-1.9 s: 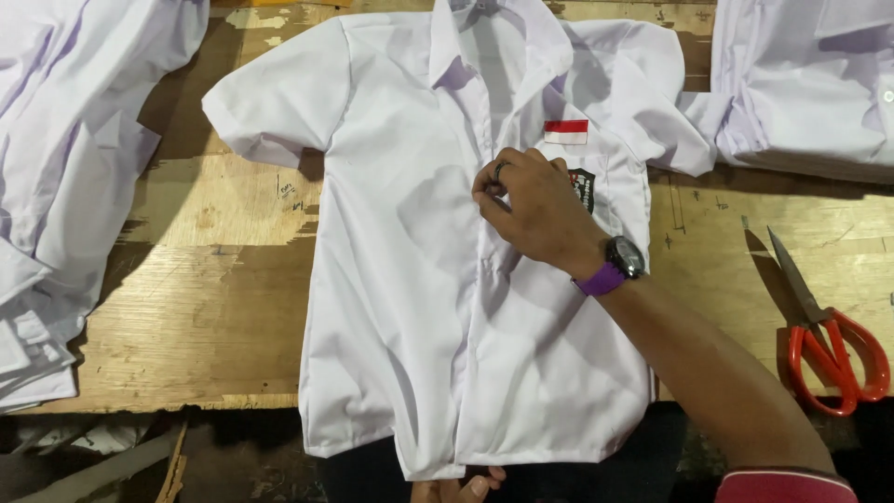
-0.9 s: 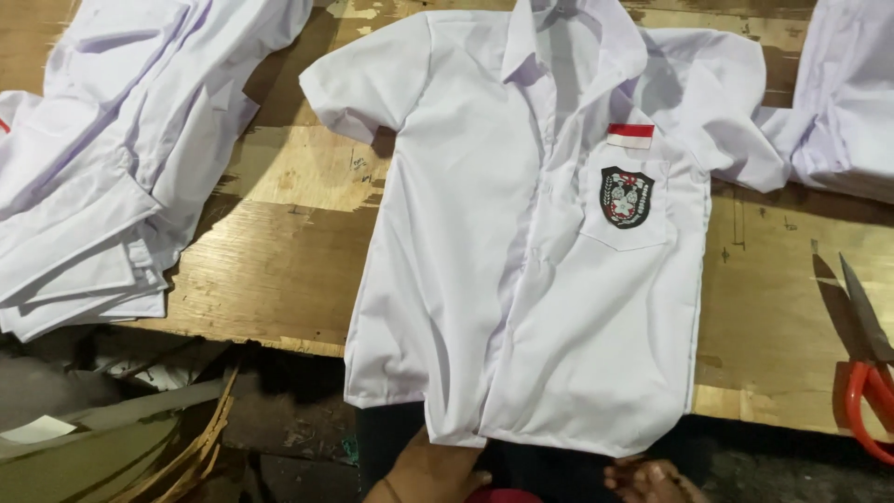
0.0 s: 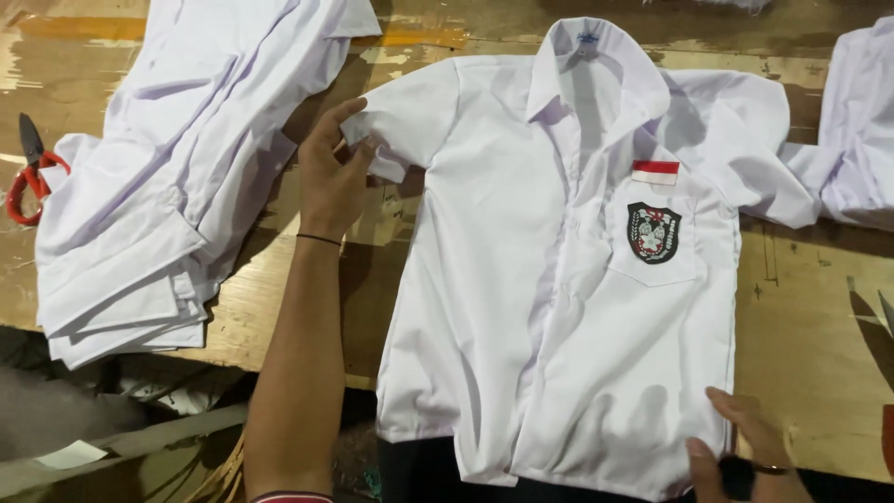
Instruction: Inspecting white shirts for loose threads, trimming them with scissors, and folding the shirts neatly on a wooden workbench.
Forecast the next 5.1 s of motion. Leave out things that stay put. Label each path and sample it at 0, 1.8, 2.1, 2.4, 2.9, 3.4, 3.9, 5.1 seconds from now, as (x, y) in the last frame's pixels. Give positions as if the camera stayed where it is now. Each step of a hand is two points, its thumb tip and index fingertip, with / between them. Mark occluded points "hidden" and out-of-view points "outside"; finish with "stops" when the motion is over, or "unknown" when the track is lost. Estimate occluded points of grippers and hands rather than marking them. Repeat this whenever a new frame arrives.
white short-sleeved shirt with badge: (562, 265) (586, 298) (592, 295) (597, 298) (599, 285) (562, 244) (569, 250) (574, 272)
left hand: (374, 140)/(368, 104) outside (499, 303)/(523, 254) (534, 150)/(567, 126) (598, 120)/(567, 123) (422, 90)/(397, 78) (436, 108)/(422, 123) (591, 268)/(616, 219)
right hand: (703, 435)/(715, 397) outside outside outside (712, 495)/(717, 479) (803, 326)/(817, 282) (819, 319)/(793, 302) (811, 315)/(806, 334)

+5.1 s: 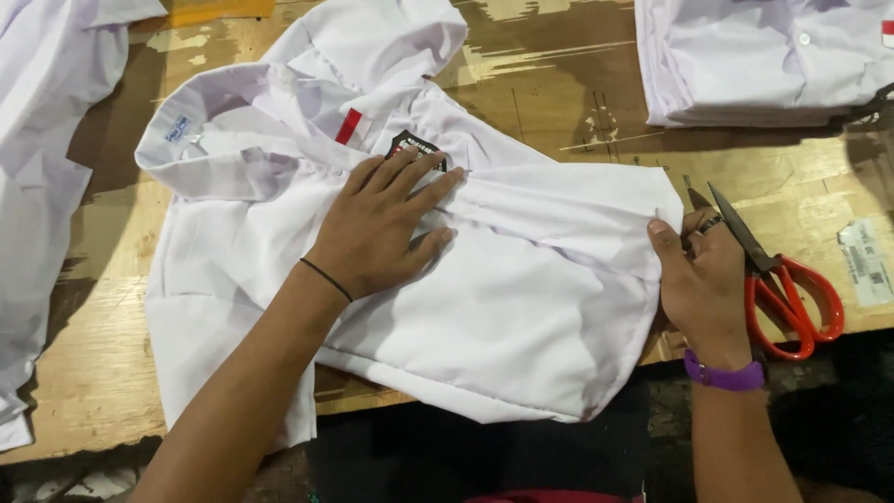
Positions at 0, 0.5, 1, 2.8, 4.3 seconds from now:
white short-sleeved shirt with badge: (433, 238) (436, 240) (406, 240) (406, 240) (399, 206)
left hand: (448, 229)/(459, 173) (444, 238)/(456, 172) (259, 437)/(220, 350) (257, 344)/(212, 300) (380, 377)/(369, 353)
right hand: (653, 218)/(655, 236) (658, 219)/(674, 233) (655, 387)/(647, 414) (693, 325)/(691, 290) (622, 289)/(612, 291)

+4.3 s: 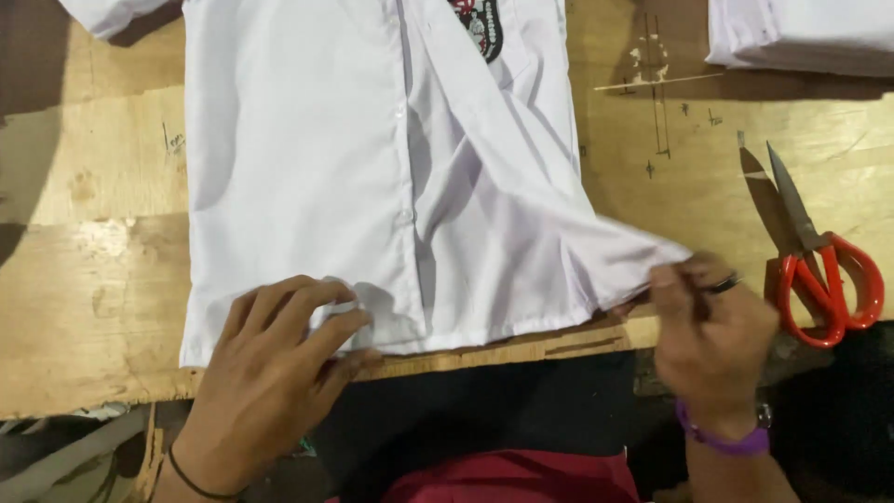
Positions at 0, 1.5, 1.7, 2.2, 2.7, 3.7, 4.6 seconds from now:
white short-sleeved shirt with badge: (398, 154) (393, 166) (414, 175) (414, 175) (414, 175) (414, 175) (422, 201)
red-handled scissors: (813, 251) (813, 251) (813, 251) (813, 251) (813, 251) (813, 251) (828, 375)
left hand: (370, 352)/(358, 327) (247, 353)/(191, 283) (375, 362)/(370, 322) (598, 403)/(591, 330) outside (568, 488)/(582, 441) (581, 358)/(599, 358)
right hand: (659, 270)/(643, 269) (605, 312)/(620, 258) (639, 325)/(645, 286) (813, 379)/(816, 355) (866, 369)/(861, 345) (828, 292)/(835, 261) (799, 400)/(847, 364)

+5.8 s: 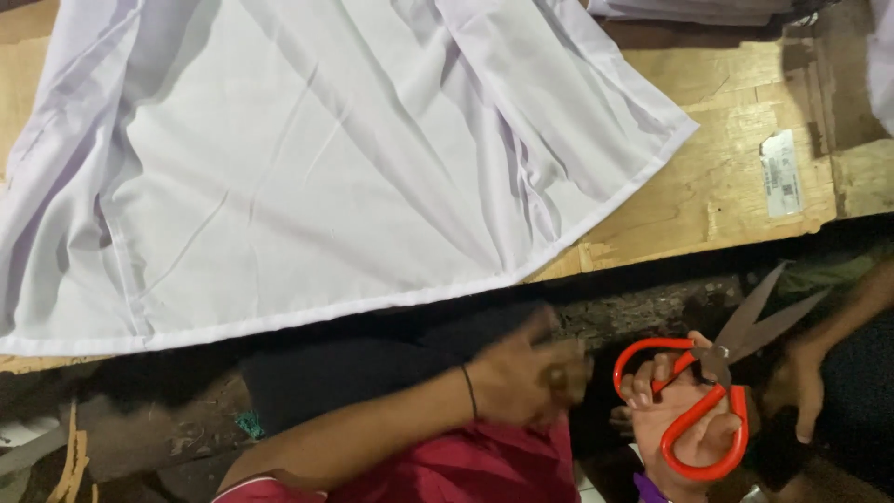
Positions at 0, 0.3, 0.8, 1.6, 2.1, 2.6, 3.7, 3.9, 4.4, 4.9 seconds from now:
white short-sleeved shirt with badge: (321, 133) (321, 133) (321, 133) (320, 125) (325, 90) (325, 90) (325, 90) (325, 90) (309, 99) (313, 79)
red-handled scissors: (710, 374) (712, 395) (633, 345) (516, 337) (569, 330) (606, 355) (657, 322) (645, 317) (714, 231) (631, 219)
left hand: (561, 377)/(564, 352) (533, 352)/(556, 326) (375, 372)/(374, 350) (147, 322)/(131, 309) (213, 408)/(236, 406) (365, 295)/(364, 270) (364, 356)/(342, 354) (340, 342)/(325, 357) (234, 325)/(266, 350) (69, 301)/(92, 333)
right hand: (740, 418)/(695, 339) (739, 435)/(691, 352) (631, 330)/(606, 366) (520, 378)/(498, 344) (565, 305)/(546, 336) (608, 337)/(581, 361) (656, 306)/(621, 344) (643, 297)/(614, 339) (670, 242)/(731, 217) (618, 249)/(644, 214)

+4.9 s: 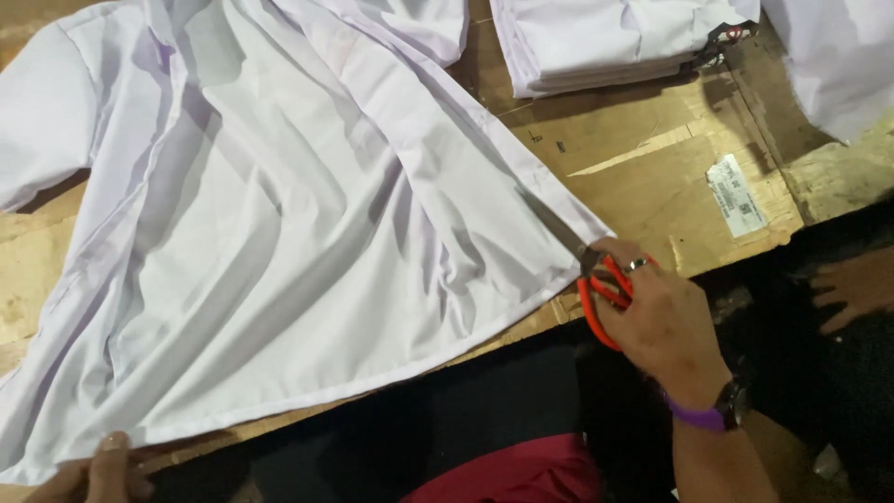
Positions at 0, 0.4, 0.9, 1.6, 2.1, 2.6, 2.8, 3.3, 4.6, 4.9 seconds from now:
white short-sleeved shirt with badge: (286, 203) (289, 202) (275, 248) (257, 272) (251, 290) (249, 286) (249, 285) (249, 283) (227, 278) (227, 278)
red-handled scissors: (594, 265) (557, 328) (586, 301) (579, 405) (514, 398) (488, 393) (483, 393) (470, 392) (656, 360) (641, 391)
left hand: (100, 430)/(122, 456) (27, 366)/(2, 354) (97, 475)/outside (361, 368)/(372, 374) (351, 378)/(358, 386) (348, 379)/(360, 385) (352, 381)/(363, 386) (355, 384)/(363, 390) (398, 463)/(388, 429) (383, 408)/(385, 419)
right hand: (589, 295)/(606, 259) (556, 348)/(560, 309) (571, 323)/(594, 286) (558, 421)/(576, 361) (526, 420)/(512, 369) (504, 412)/(487, 366) (498, 410)/(484, 367) (482, 407)/(470, 363) (628, 363)/(647, 346) (628, 408)/(620, 381)

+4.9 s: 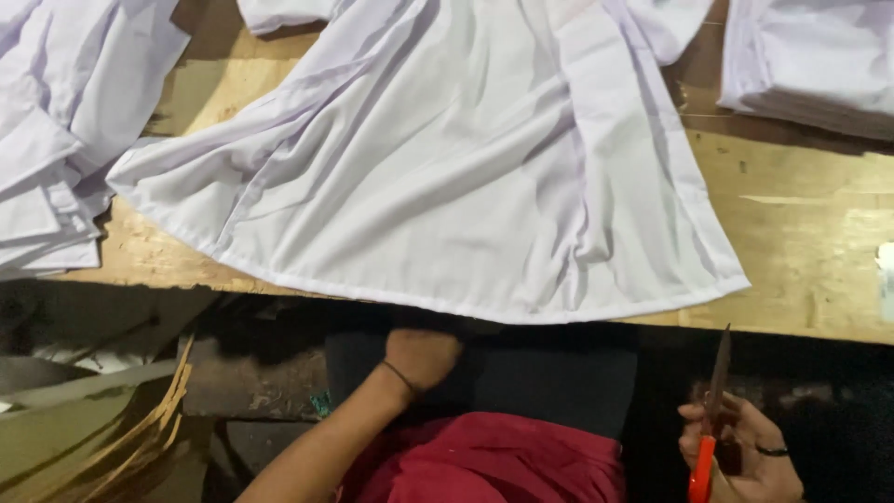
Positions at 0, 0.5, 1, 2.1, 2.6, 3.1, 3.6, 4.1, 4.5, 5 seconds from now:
white short-sleeved shirt with badge: (475, 133) (475, 133) (474, 137) (456, 123) (456, 123) (456, 123) (442, 112) (429, 123) (427, 128) (436, 149)
red-handled scissors: (710, 426) (631, 407) (635, 310) (645, 383) (694, 370) (783, 292) (794, 290) (681, 235) (682, 235) (755, 380)
left hand: (452, 341)/(447, 352) (469, 391)/(483, 376) (380, 253)/(381, 224) (538, 418)/(523, 361) (480, 397)/(486, 367) (329, 235)/(321, 185) (311, 187)/(273, 138) (467, 224)/(443, 156) (452, 229)/(434, 161) (356, 372)/(345, 349)
right hand: (690, 437)/(688, 410) (625, 420)/(625, 385) (613, 314)/(631, 282) (652, 383)/(636, 367) (706, 385)/(683, 351) (775, 314)/(753, 281) (764, 295)/(771, 275) (663, 244)/(683, 232) (668, 244)/(688, 228) (770, 371)/(715, 358)

